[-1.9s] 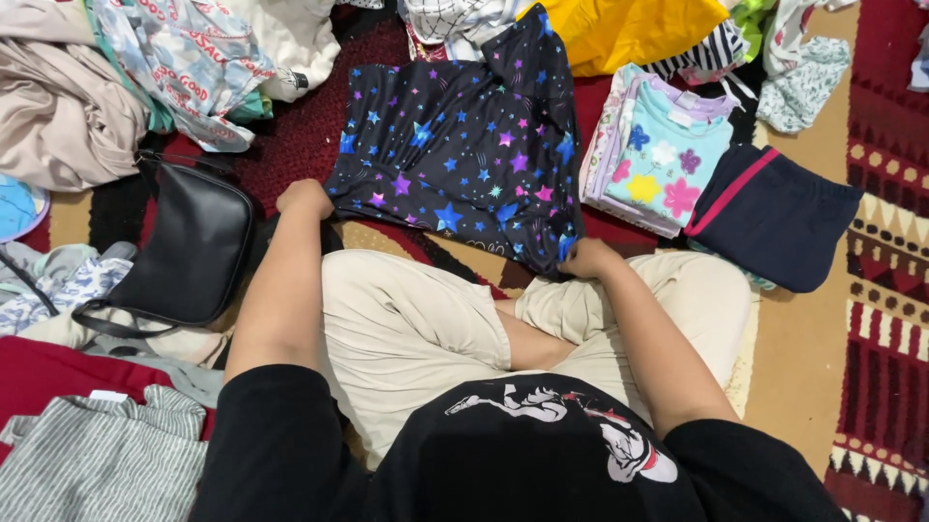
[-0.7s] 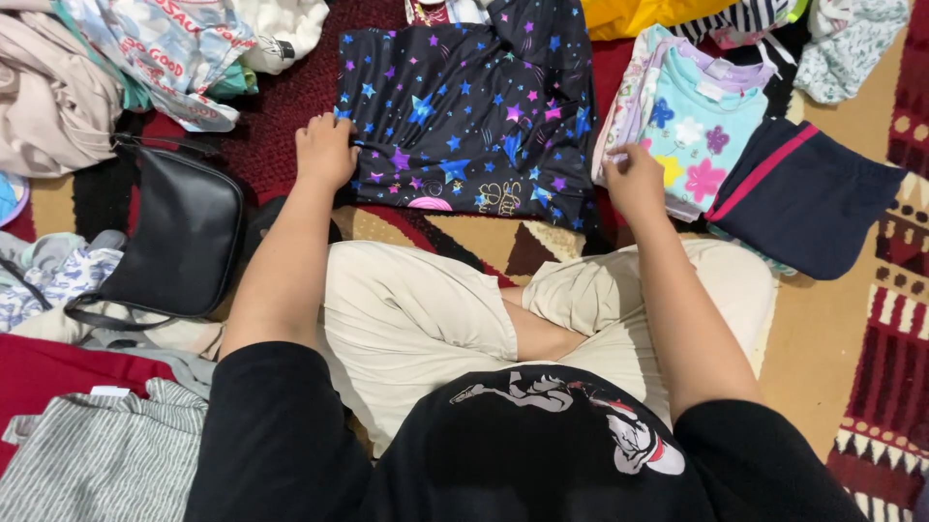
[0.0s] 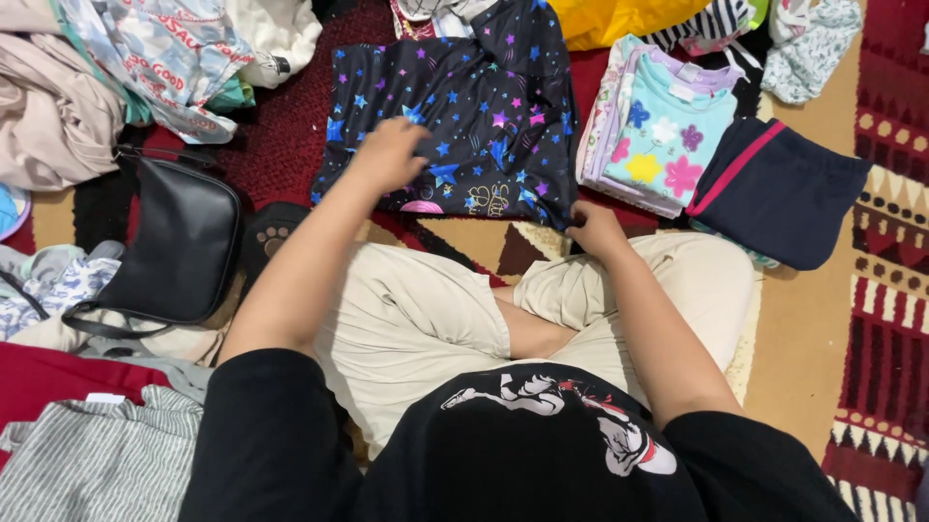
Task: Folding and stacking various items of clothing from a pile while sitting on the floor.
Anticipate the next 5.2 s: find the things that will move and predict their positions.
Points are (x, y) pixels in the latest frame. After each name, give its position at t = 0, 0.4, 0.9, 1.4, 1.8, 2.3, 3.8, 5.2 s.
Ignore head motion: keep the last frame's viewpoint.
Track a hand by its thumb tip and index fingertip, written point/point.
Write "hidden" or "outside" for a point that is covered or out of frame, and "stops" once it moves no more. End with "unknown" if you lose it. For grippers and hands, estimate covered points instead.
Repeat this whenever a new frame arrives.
black star-print unicorn shirt: (453, 128) (455, 128) (461, 127) (458, 125) (456, 130) (475, 125) (559, 123) (440, 152)
left hand: (421, 165)/(425, 140) (530, 211)/(546, 203) (507, 216)/(522, 198) (523, 208)/(527, 200) (537, 180)/(550, 142) (386, 169)/(372, 133) (309, 101)/(311, 84) (336, 190)/(328, 155)
right hand: (569, 235)/(568, 221) (581, 241)/(566, 229) (585, 227)/(581, 212) (579, 244)/(574, 235) (570, 231)/(569, 226) (618, 186)/(616, 175) outside (574, 230)/(581, 222)

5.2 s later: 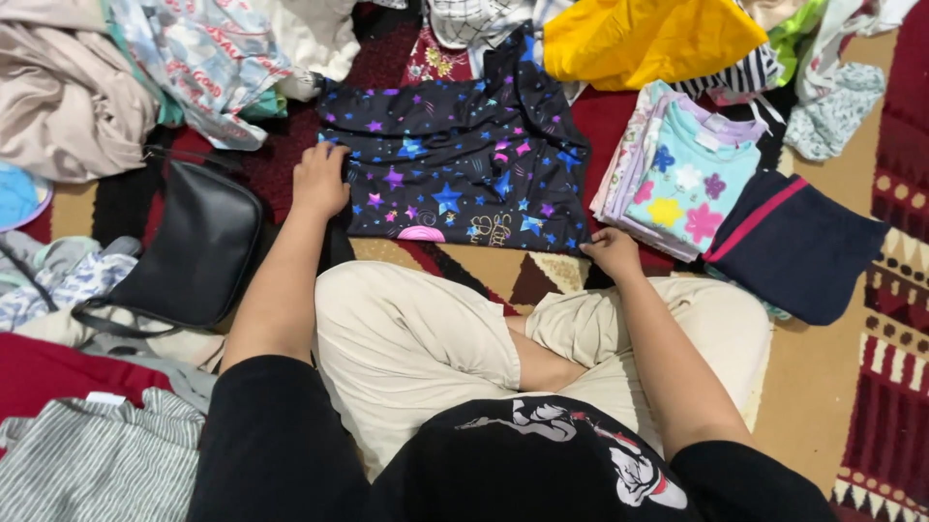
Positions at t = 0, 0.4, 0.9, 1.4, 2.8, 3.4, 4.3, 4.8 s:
black star-print unicorn shirt: (457, 160) (450, 159) (451, 157) (455, 154) (454, 157) (456, 157) (466, 157) (550, 186)
left hand: (347, 189)/(342, 153) (318, 221)/(307, 216) (324, 185)/(314, 184) (341, 217)/(320, 210) (320, 226)/(301, 216) (325, 231)/(300, 212) (325, 175)/(313, 171) (153, 96)/(90, 21)
right hand: (587, 250)/(595, 243) (588, 246)/(595, 241) (583, 245)/(591, 241) (592, 241)/(599, 242) (596, 249)/(600, 255) (593, 250)/(600, 246) (611, 234)/(624, 237) outside

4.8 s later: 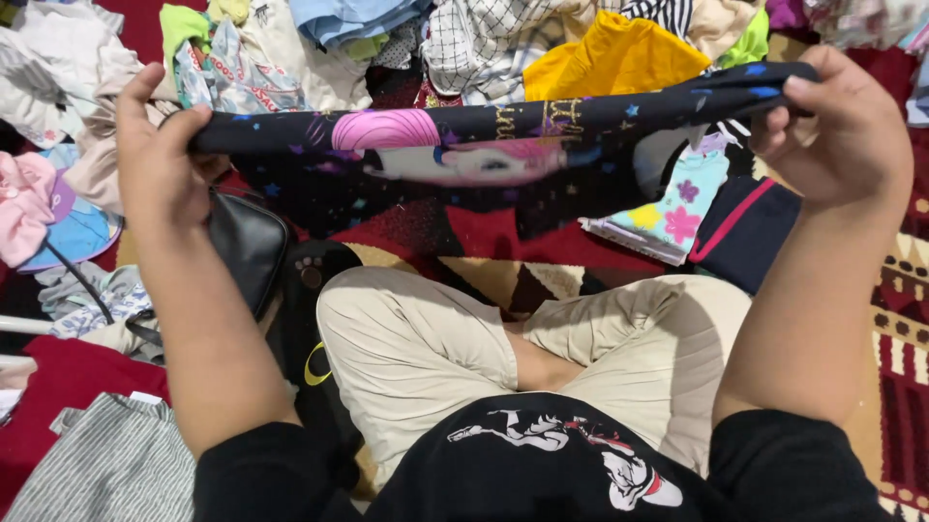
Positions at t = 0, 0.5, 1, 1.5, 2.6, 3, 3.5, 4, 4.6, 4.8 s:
black star-print unicorn shirt: (486, 152) (469, 14) (463, 168) (460, 189) (460, 177) stops
left hand: (198, 113)/(160, 67) outside (345, 218)/(333, 197) (340, 232)/(322, 216) (503, 200)/(490, 193) (491, 208)/(489, 206) (489, 199)/(490, 211) (483, 210)/(473, 209) (479, 225)/(476, 210) (479, 229)/(477, 212)
right hand: (791, 87)/(798, 73) outside (592, 247)/(601, 243) (584, 282)/(597, 275) (553, 203)/(549, 190) (543, 203)/(542, 192) (553, 205)/(553, 208) (552, 225)/(558, 233) (561, 231)/(565, 227) (558, 232)/(567, 227)

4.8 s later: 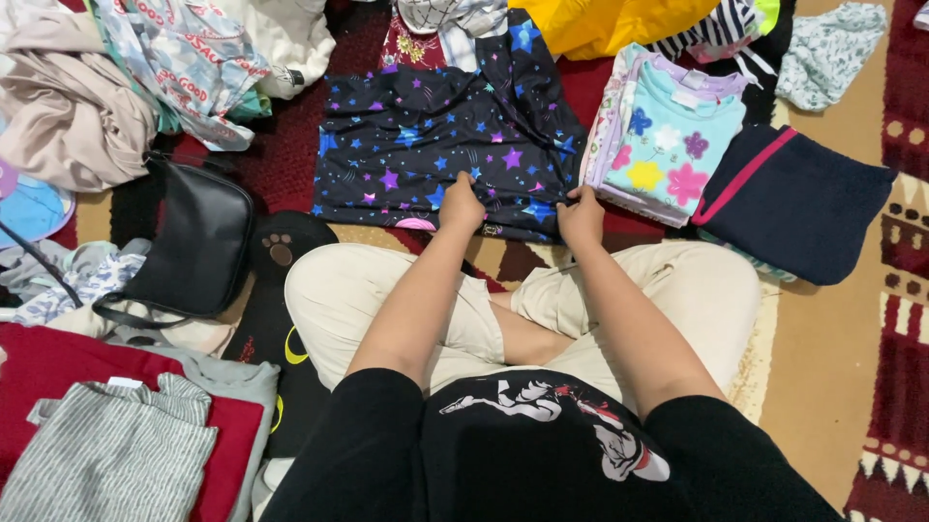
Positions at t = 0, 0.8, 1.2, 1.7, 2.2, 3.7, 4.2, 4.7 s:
black star-print unicorn shirt: (450, 148) (448, 137) (441, 138) (445, 137) (441, 77) (445, 169) (441, 169) (443, 158)
left hand: (473, 206)/(471, 185) (329, 189)/(301, 177) (332, 188)/(304, 181) (316, 164)/(307, 161) (95, 42)/outside (316, 204)/(314, 194) (315, 224)/(317, 222) (318, 148)/(303, 139)
right hand: (562, 206)/(572, 200) (557, 204)/(582, 211) (547, 215)/(567, 211) (552, 201)/(559, 200) (768, 51)/(756, 46) (556, 244)/(576, 229) (555, 237)/(580, 229) (565, 140)/(573, 134)

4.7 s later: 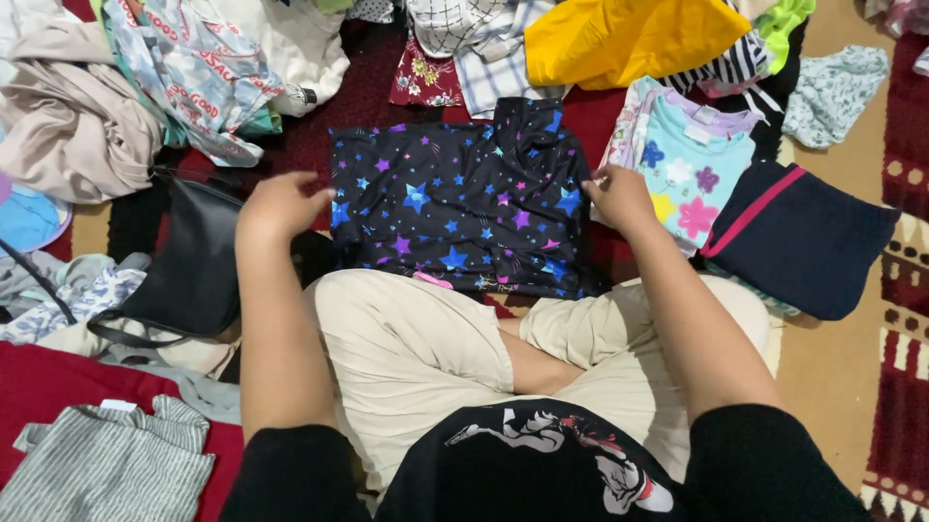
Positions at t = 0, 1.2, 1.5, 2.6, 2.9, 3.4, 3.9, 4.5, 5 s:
black star-print unicorn shirt: (462, 203) (475, 208) (466, 235) (465, 247) (460, 244) (462, 243) (460, 240) (458, 241) (463, 251)
left hand: (332, 192)/(315, 180) (351, 157)/(351, 152) (353, 205)/(351, 196) (487, 224)/(489, 195) (511, 230)/(506, 194) (512, 225)/(504, 219) (493, 215)/(483, 217) (521, 246)/(517, 209) (508, 239)/(499, 202)
right hand: (588, 187)/(596, 180) (591, 143)/(592, 132) (580, 248)/(580, 238) (558, 257)/(567, 248) (558, 275)/(567, 262) (576, 222)/(576, 209) (579, 225)/(588, 192) (586, 233)/(586, 231) (592, 238)/(591, 233)

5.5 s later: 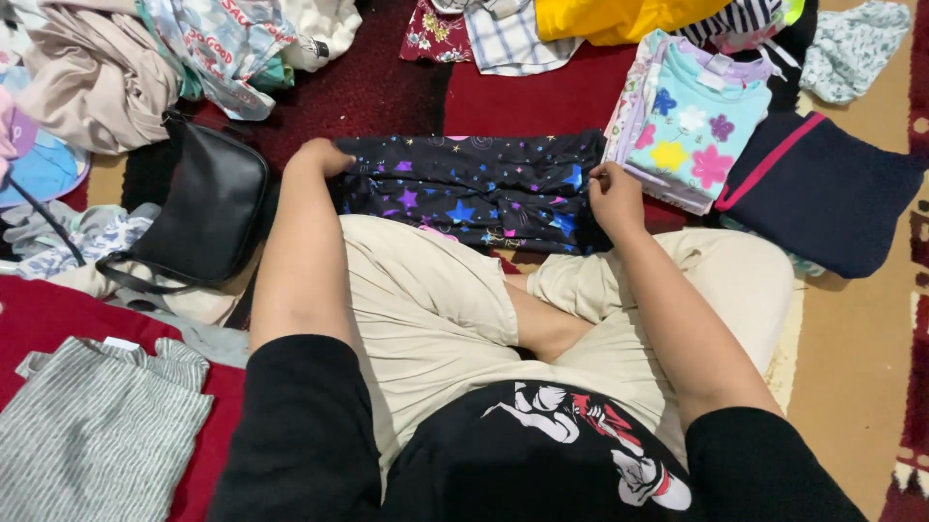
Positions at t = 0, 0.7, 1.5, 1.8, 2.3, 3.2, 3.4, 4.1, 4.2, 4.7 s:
black star-print unicorn shirt: (472, 191) (485, 195) (501, 180) (529, 185) (537, 174) (514, 175) stops
left hand: (352, 153)/(342, 153) (383, 154)/(361, 166) (449, 104)/(439, 122) (582, 142)/(565, 145) (608, 157)/(604, 128) (479, 132)/(488, 119) (474, 136)/(481, 123) (459, 129)/(454, 123) (461, 127)/(455, 116) (495, 157)/(501, 130)
right hand: (593, 182)/(591, 176) (369, 222)/(363, 219) (494, 188)/(462, 203) (549, 213)/(569, 218) (548, 214)/(608, 192) (573, 150)/(576, 134) (570, 153)/(574, 136) (567, 150)/(585, 116) (579, 142)/(589, 115) (562, 160)/(557, 149)

